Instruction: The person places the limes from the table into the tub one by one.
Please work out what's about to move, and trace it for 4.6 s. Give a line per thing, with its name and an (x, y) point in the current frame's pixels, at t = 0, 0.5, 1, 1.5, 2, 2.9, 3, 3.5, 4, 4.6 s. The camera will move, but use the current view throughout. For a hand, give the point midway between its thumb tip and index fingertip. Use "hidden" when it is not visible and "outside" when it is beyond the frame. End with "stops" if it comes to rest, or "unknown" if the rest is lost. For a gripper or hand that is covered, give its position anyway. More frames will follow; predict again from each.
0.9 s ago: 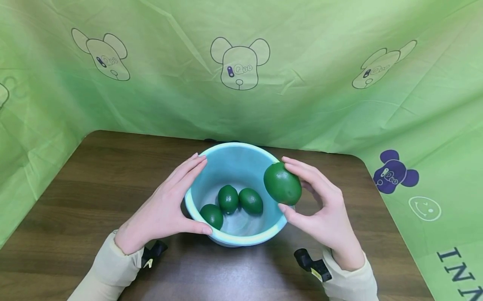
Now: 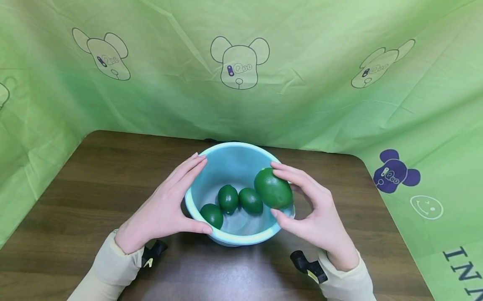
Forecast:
green lime: (273, 189) (267, 191) (263, 193) (261, 195) (260, 195) (249, 222) stops
right hand: (287, 193) (280, 196) (276, 197) (274, 198) (273, 199) (273, 199) (273, 199) (273, 199) (274, 197) (300, 170)

